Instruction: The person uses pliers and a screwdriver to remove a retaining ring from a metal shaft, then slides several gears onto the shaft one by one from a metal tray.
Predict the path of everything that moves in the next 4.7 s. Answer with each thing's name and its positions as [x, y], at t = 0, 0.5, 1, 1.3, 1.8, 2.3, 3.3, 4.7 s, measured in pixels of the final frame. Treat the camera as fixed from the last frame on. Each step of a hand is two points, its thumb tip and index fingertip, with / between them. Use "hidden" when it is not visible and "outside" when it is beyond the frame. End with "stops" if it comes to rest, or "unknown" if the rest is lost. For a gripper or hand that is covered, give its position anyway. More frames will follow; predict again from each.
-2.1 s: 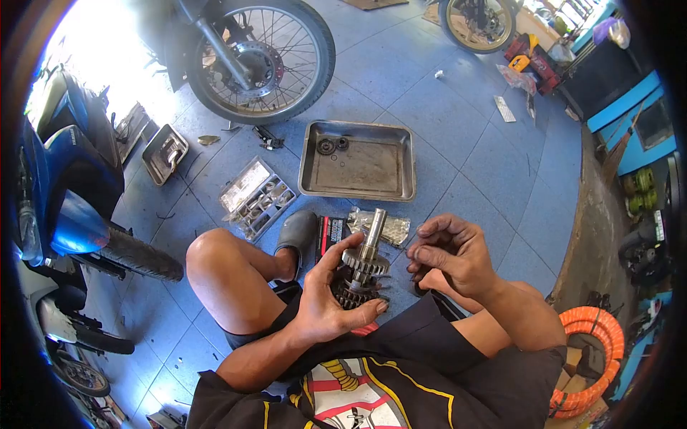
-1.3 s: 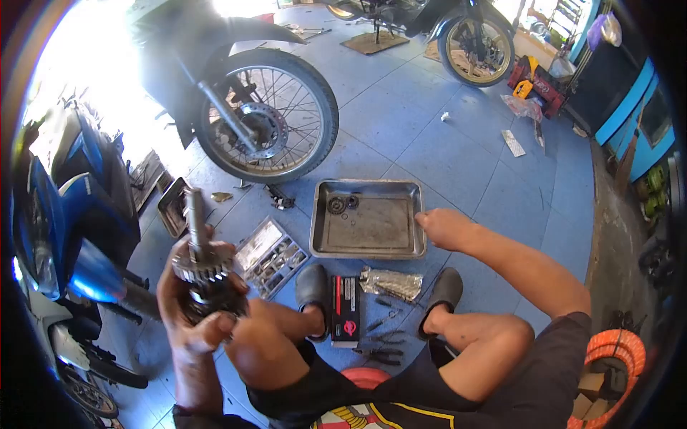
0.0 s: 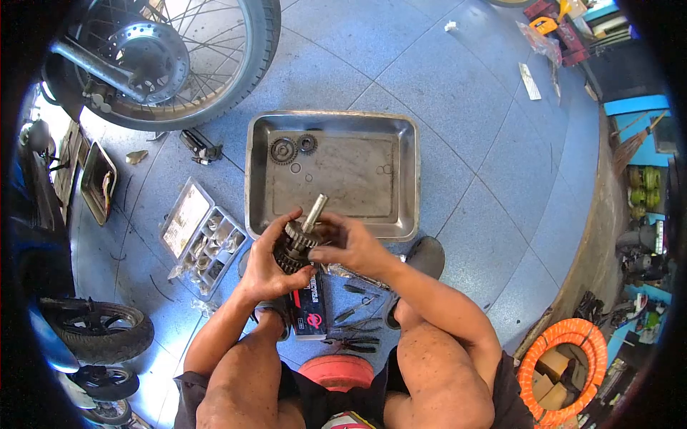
steel transmission shaft with gear cluster: [302, 236] [298, 250] [295, 262] [315, 285] [325, 281] [332, 267] [331, 273] [245, 245]
silver toothed gear: [304, 234] [316, 231] [318, 242] [348, 263] [327, 280] [325, 269] [327, 273] [366, 199]
left hand: [312, 271]/[296, 212] [304, 280]/[289, 214] [297, 295]/[283, 211] [310, 320]/[313, 232] [313, 320]/[324, 224] [326, 302]/[300, 199] [323, 305]/[320, 226] [252, 289]/[257, 237]
right hand: [315, 248]/[311, 221] [308, 248]/[306, 231] [322, 278]/[309, 224] [347, 308]/[336, 244] [343, 323]/[325, 257] [340, 308]/[324, 243] [330, 303]/[323, 255] [307, 164]/[312, 141]

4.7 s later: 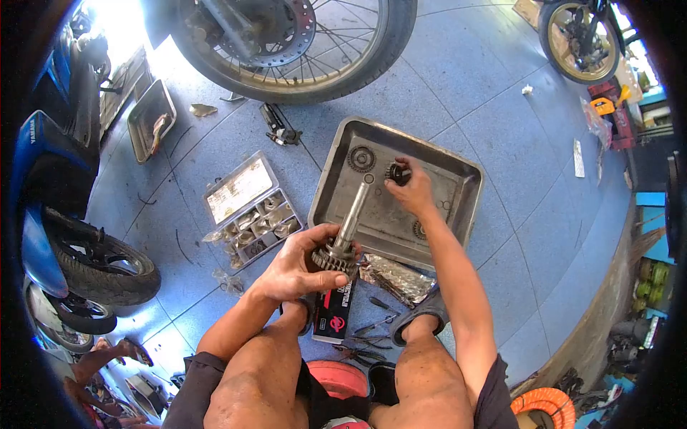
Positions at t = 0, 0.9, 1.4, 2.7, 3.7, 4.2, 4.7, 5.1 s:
steel transmission shaft with gear cluster: [343, 238] [400, 279] [389, 283] [400, 278] [395, 267] stops
small dark thick gear: [398, 173] [453, 255] [504, 247] [433, 269] [404, 268] [392, 274] [392, 273] [397, 270]
left hand: [346, 282]/[350, 234] [386, 319]/[400, 270] [378, 319]/[391, 274] [388, 319]/[407, 248] [389, 301]/[396, 243] [380, 303]/[386, 240] [378, 293]/[367, 269] [384, 291]/[376, 265]
right hand: [390, 180]/[398, 161] [444, 278]/[444, 233] [496, 266]/[491, 225] [423, 293]/[425, 235] [403, 287]/[395, 255] [394, 289]/[387, 258] [394, 284]/[390, 259] [399, 280]/[394, 256]

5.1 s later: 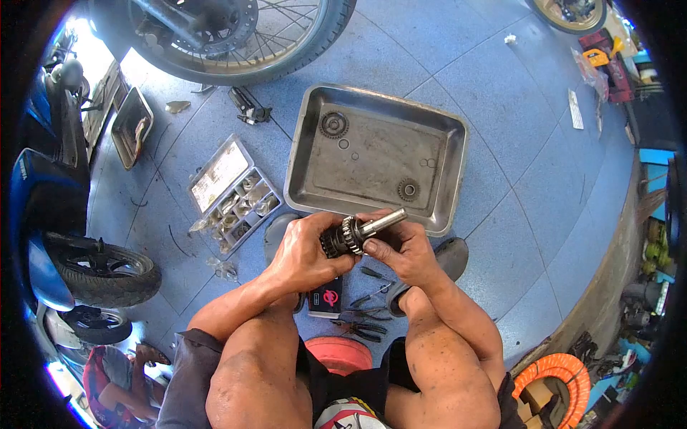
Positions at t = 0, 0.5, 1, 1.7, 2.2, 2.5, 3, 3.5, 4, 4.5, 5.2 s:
steel transmission shaft with gear cluster: [357, 233] [369, 228] [370, 228] [368, 234] [368, 234] [371, 228] [356, 233] [360, 235] [365, 247] [367, 254] [375, 256]
small dark thick gear: [353, 235] [366, 227] [365, 230] [364, 234] [365, 235] [370, 228] [397, 215] [416, 217] [396, 248] [392, 251] [380, 254]
left hand: [353, 260]/[343, 231] [360, 262]/[351, 219] [359, 260]/[353, 217] [354, 260]/[349, 225] [355, 262]/[349, 225] [363, 270]/[354, 219] [342, 262]/[340, 224] [344, 259]/[342, 224] [350, 266]/[350, 229] [355, 278]/[356, 238] [359, 275]/[360, 235]
right hand: [366, 246]/[360, 220] [377, 248]/[371, 211] [372, 252]/[374, 213] [368, 259]/[371, 219] [369, 262]/[373, 219] [372, 254]/[374, 209] [393, 243]/[401, 196] [415, 237]/[424, 196] [407, 250]/[397, 213] [396, 279]/[394, 231] [385, 279]/[384, 231]

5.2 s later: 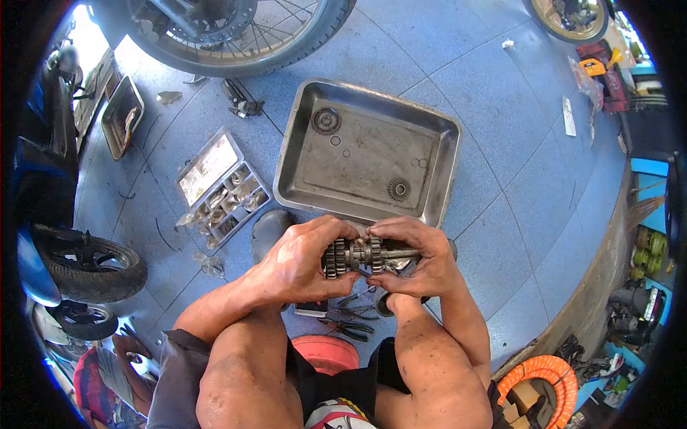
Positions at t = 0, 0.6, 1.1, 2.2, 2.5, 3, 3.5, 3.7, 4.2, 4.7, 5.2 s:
steel transmission shaft with gear cluster: [367, 255] [317, 204] [285, 196] [348, 243] [348, 247] [355, 252] [367, 233] [360, 232] [354, 226] [364, 230] [380, 230]
silver toothed gear: [398, 189] [398, 189] [398, 189] [364, 236] [358, 241] [353, 249] [353, 235] [328, 234] [313, 228] [345, 228] [360, 230]
small dark thick gear: [375, 254] [399, 160] stops
left hand: [351, 275]/[353, 234] [309, 227]/[311, 200] [274, 213]/[284, 193] [334, 270]/[336, 226] [335, 273]/[335, 232] [334, 273]/[338, 234] [353, 268]/[342, 215] [344, 263]/[326, 214] [337, 254]/[328, 204] [340, 256]/[334, 197] [359, 253]/[364, 213]
right hand: [377, 280]/[377, 230] [398, 170]/[402, 148] [390, 199]/[408, 183] [374, 275]/[371, 215] [374, 278]/[370, 218] [367, 282]/[360, 223] [375, 262]/[374, 217] [371, 256]/[371, 216] [361, 251]/[360, 210] [365, 259]/[366, 209] [388, 245]/[380, 215]

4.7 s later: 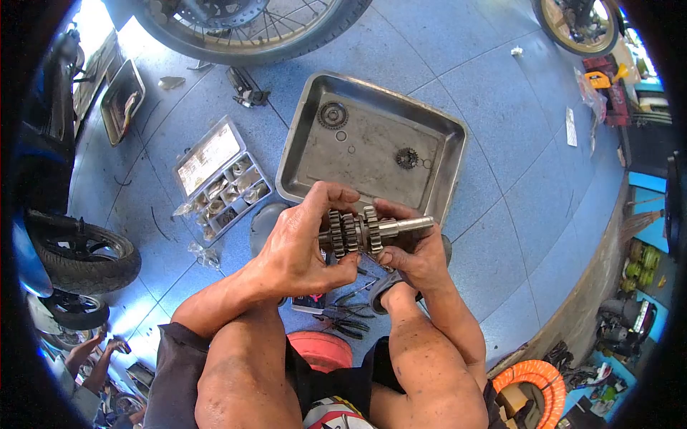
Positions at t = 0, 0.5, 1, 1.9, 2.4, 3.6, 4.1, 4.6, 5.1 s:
steel transmission shaft with gear cluster: [376, 230] [392, 230] [388, 232] [392, 227] [376, 226] [368, 226] [371, 224] [375, 226] [374, 231]
silver toothed gear: [371, 230] [393, 231] [384, 231] [384, 227] [370, 227] [365, 227] [366, 225] [368, 228] [367, 232]
left hand: [350, 255]/[348, 195] [370, 253]/[379, 213] [363, 258]/[371, 202] [370, 252]/[383, 189] [360, 256]/[372, 192] [352, 251]/[350, 183] [352, 252]/[350, 183] [354, 254]/[358, 196] [351, 257]/[360, 197]
right hand: [375, 259]/[377, 209] [399, 246]/[389, 214] [388, 253]/[389, 214] [387, 261]/[399, 207] [372, 258]/[386, 215] [374, 248]/[370, 209] [376, 244]/[372, 207] [376, 247]/[374, 210] [375, 263]/[377, 214]

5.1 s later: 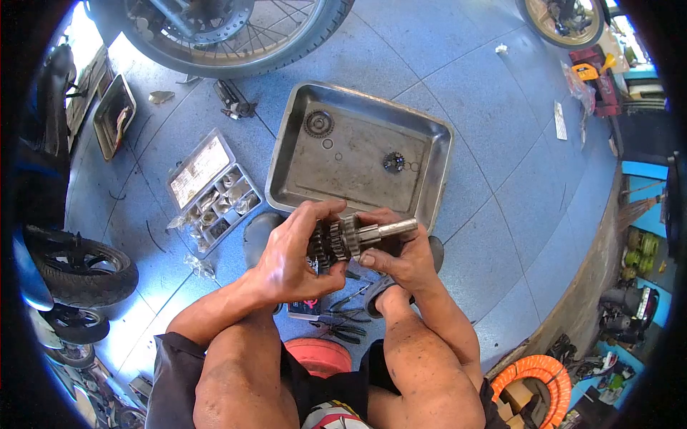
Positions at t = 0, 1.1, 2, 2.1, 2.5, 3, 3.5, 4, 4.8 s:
steel transmission shaft with gear cluster: [357, 236] [365, 235] [363, 231] [361, 230] [357, 233] [358, 233] [357, 234] [335, 228] [327, 219]
silver toothed gear: [351, 237] [356, 237] [356, 235] [354, 233] [350, 233] [352, 235] [352, 227] [415, 190] [384, 196]
left hand: [337, 263]/[341, 203] [347, 258]/[364, 214] [347, 258]/[343, 193] [347, 259]/[342, 192] [343, 259]/[343, 196] [345, 260]/[345, 207] [343, 259]/[345, 209] [326, 251]/[332, 218] [326, 245]/[324, 215]
right hand: [360, 267]/[360, 219] [368, 255]/[369, 217] [365, 248]/[364, 217] [363, 247]/[364, 218] [357, 251]/[361, 219] [357, 263]/[360, 216] [355, 256]/[357, 213] [405, 199]/[409, 180] [386, 173]/[400, 154]

